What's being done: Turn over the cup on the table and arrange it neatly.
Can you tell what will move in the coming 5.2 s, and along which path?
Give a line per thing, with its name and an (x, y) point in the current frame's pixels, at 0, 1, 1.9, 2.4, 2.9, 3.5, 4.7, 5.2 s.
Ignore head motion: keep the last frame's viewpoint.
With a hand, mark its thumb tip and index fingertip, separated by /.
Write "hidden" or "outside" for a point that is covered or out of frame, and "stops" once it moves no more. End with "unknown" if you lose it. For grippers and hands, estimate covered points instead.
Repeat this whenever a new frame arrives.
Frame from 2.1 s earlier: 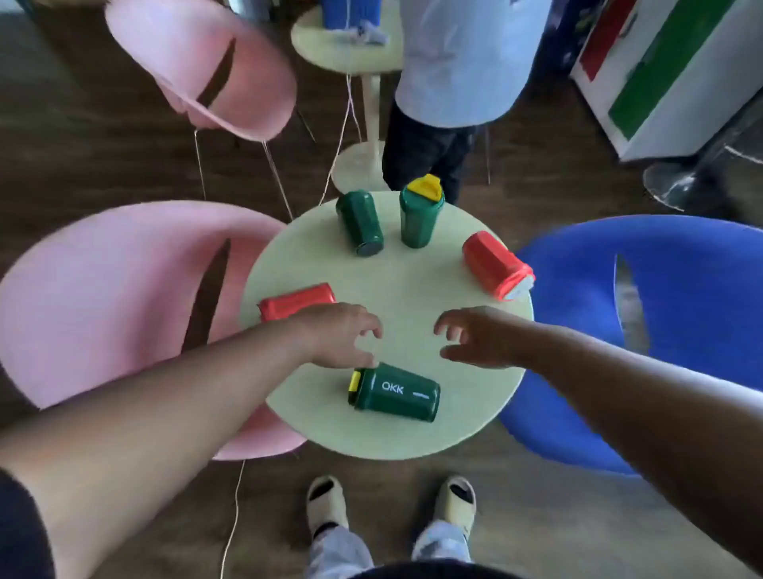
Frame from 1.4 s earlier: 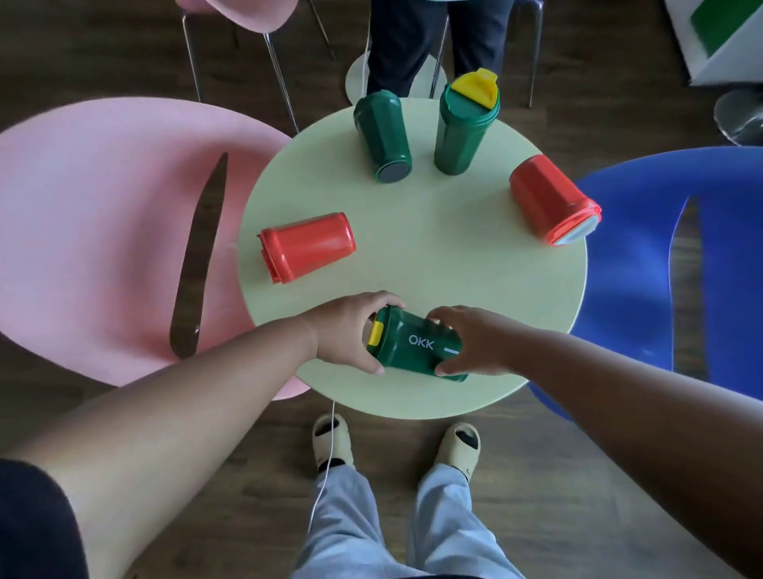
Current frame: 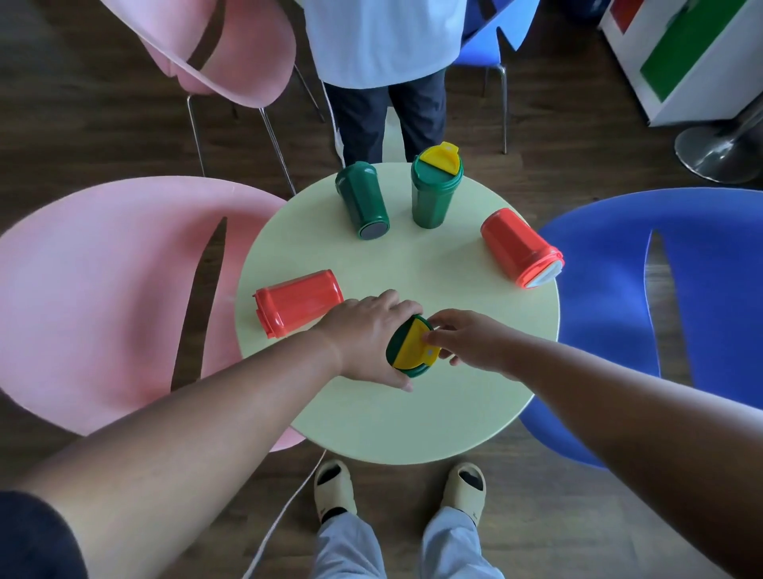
red cup with white flap: (298, 302) (279, 292) (295, 273) (314, 268) (324, 269) (338, 259) stops
green cup with yellow flap: (362, 199) (362, 199) (362, 199) (362, 199) (362, 199) (362, 199) (372, 216) (376, 221)
left hand: (415, 386)/(420, 310) (280, 334)/(264, 283) (307, 308)/(321, 251) (321, 302)/(331, 241) (333, 304)/(341, 242) (349, 186)/(338, 177) (370, 221)/(349, 209) (373, 230)/(357, 207)
right hand: (422, 336)/(419, 333) (314, 289)/(306, 272) (323, 258)/(324, 266) (339, 256)/(341, 260) (354, 245)/(357, 248) (385, 217)/(387, 207) (374, 233)/(390, 215) (390, 239)/(403, 210)

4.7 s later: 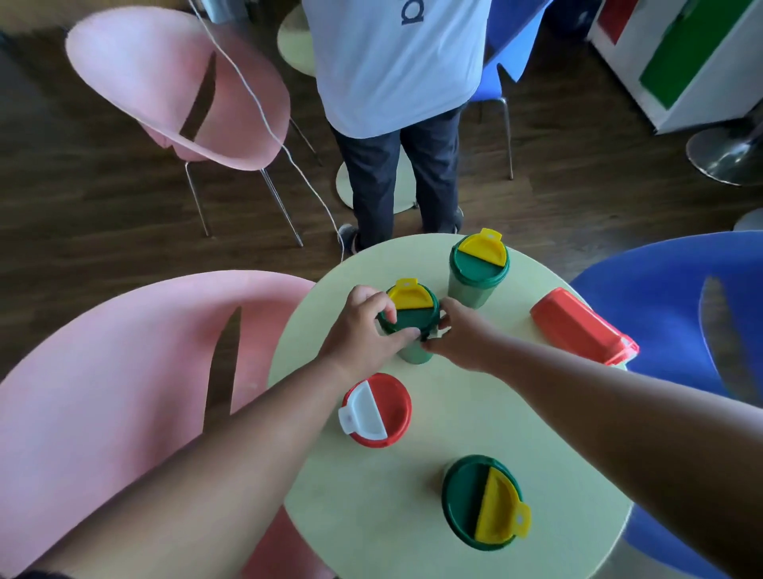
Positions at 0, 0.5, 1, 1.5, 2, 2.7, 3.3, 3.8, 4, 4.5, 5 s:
green cup with yellow flap: (410, 318) (418, 327) (412, 326) (412, 326) (412, 326) (412, 326) (438, 336) (437, 341) (441, 343) stops
red cup with white flap: (583, 328) (583, 328) (583, 328) (599, 337) (591, 370) (558, 330) (564, 331) (544, 345) (532, 355) (536, 354) (546, 354)
left hand: (414, 335)/(390, 324) (421, 350)/(399, 324) (596, 365)/(590, 324) (656, 373)/(595, 307) (599, 389)/(576, 340) (558, 327)/(537, 309) (469, 331)/(460, 288) (452, 365)/(442, 306) (456, 370)/(444, 311) (474, 365)/(449, 300) (445, 369)/(444, 316)
right hand: (418, 343)/(431, 314) (440, 353)/(446, 310) (658, 343)/(643, 320) (644, 375)/(633, 347) (612, 359)/(611, 343) (568, 323)/(576, 287) (550, 354)/(567, 287) (537, 381)/(539, 309) (528, 391)/(523, 314) (521, 387)/(517, 305) (534, 388)/(528, 316)

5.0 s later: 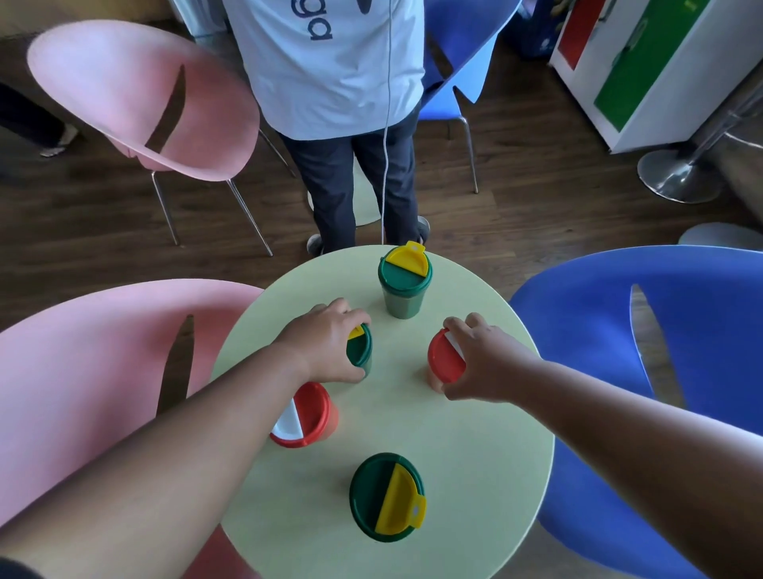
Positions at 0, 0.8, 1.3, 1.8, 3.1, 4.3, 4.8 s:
green cup with yellow flap: (386, 495) (386, 495) (386, 495) (386, 495) (415, 426) (425, 429) (425, 429)
red cup with white flap: (304, 414) (304, 414) (304, 414) (304, 414) (346, 420) (354, 431) (354, 431)
green cup with yellow flap: (404, 279) (404, 279) (411, 321) (408, 333) (400, 340) stops
left hand: (363, 372)/(368, 323) (396, 275)/(381, 244) (408, 346)/(408, 289) (408, 359)/(404, 288) (359, 449)/(359, 381) (365, 373)/(347, 320) (382, 374)/(342, 330)
right hand: (441, 389)/(444, 323) (411, 269)/(422, 242) (412, 310)/(431, 303) (411, 322)/(430, 316) (420, 477)/(407, 398) (392, 370)/(410, 300) (418, 367)/(382, 300)

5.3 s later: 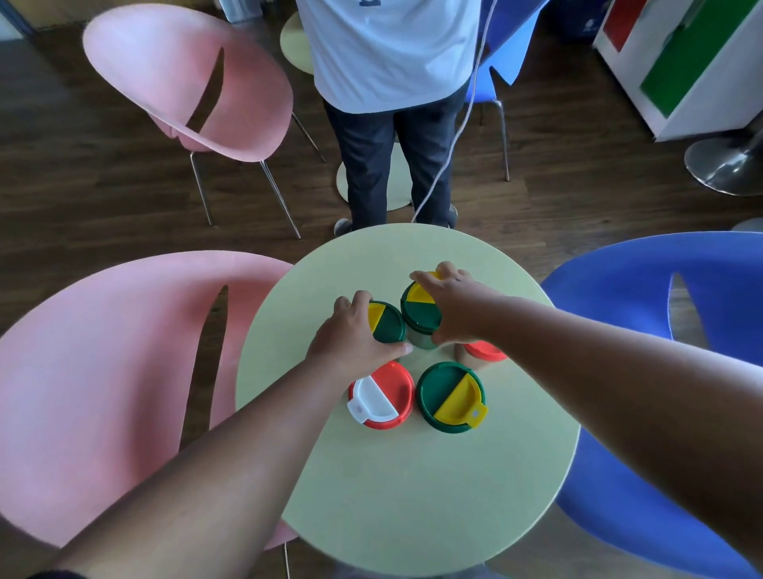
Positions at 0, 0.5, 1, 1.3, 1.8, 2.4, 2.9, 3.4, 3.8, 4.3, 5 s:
green cup with yellow flap: (451, 396) (451, 396) (451, 396) (448, 395) (454, 395) (463, 391) (467, 392) (465, 390) (466, 393) stops
red cup with white flap: (381, 395) (381, 395) (381, 395) (383, 392) (389, 397) (402, 393) stops
green cup with yellow flap: (381, 325) (382, 325) (375, 331) (375, 331) (375, 331) (375, 331) (375, 331) (381, 335) (386, 343) (395, 352) (415, 395)
left hand: (409, 343)/(369, 300) (408, 346)/(369, 299) (400, 386)/(373, 347) (402, 438)/(370, 358) (412, 432)/(373, 375) (430, 429)/(380, 374) (410, 394)/(365, 361) (401, 347)/(362, 301) (404, 349)/(361, 308) (405, 336)/(370, 293) (443, 330)/(432, 269)
right hand: (434, 341)/(413, 269) (426, 342)/(424, 262) (440, 353)/(439, 322) (442, 431)/(453, 358) (442, 436)/(465, 359) (456, 433)/(473, 360) (459, 436)/(478, 356) (457, 432)/(478, 361) (460, 433)/(477, 362) (457, 433)/(479, 360) (463, 400)/(489, 361)

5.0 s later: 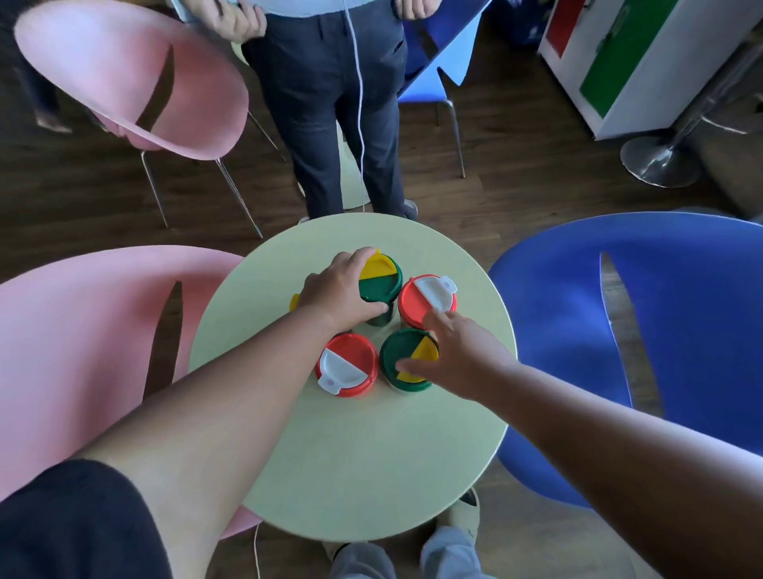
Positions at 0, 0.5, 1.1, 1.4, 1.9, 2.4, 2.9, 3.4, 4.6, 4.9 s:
green cup with yellow flap: (298, 303) (298, 303) (298, 303) (298, 303) (298, 303) (298, 303) (298, 303) (298, 303) (325, 313) (324, 313)
left hand: (385, 304)/(373, 248) (375, 303)/(364, 244) (373, 303)/(362, 243) (376, 306)/(364, 245) (363, 382)/(334, 339) (374, 389)/(331, 327) (376, 389)/(333, 332) (374, 390)/(334, 336) (345, 319)/(313, 285) (346, 317)/(316, 285)
right hand: (399, 363)/(425, 328) (400, 323)/(424, 268) (394, 314)/(420, 267) (392, 318)/(418, 267) (411, 388)/(427, 326) (407, 393)/(418, 321) (406, 391)/(422, 323) (400, 396)/(422, 322) (403, 319)/(425, 268) (394, 323)/(421, 269)

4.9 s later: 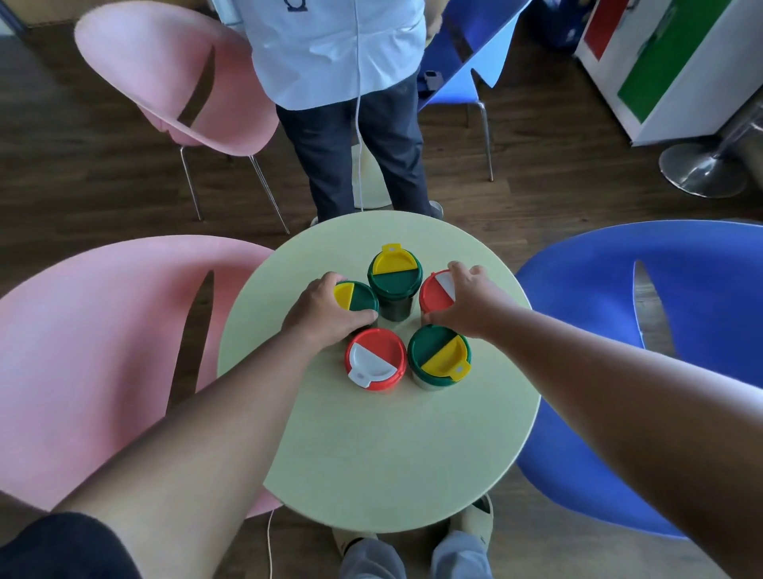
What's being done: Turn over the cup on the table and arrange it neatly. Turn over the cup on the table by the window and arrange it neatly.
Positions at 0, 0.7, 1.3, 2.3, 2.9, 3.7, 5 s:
green cup with yellow flap: (355, 303) (376, 319) (376, 319) (376, 319) hidden hidden hidden
red cup with white flap: (444, 295) (442, 296) (442, 294) (452, 329) hidden hidden hidden
left hand: (374, 310)/(345, 278) (392, 293)/(371, 262) (403, 286)/(379, 244) (545, 294)/(531, 290) unknown
right hand: (421, 319)/(450, 268) (420, 320)/(443, 266) (420, 318)/(442, 265) (620, 347)/(623, 341) unknown

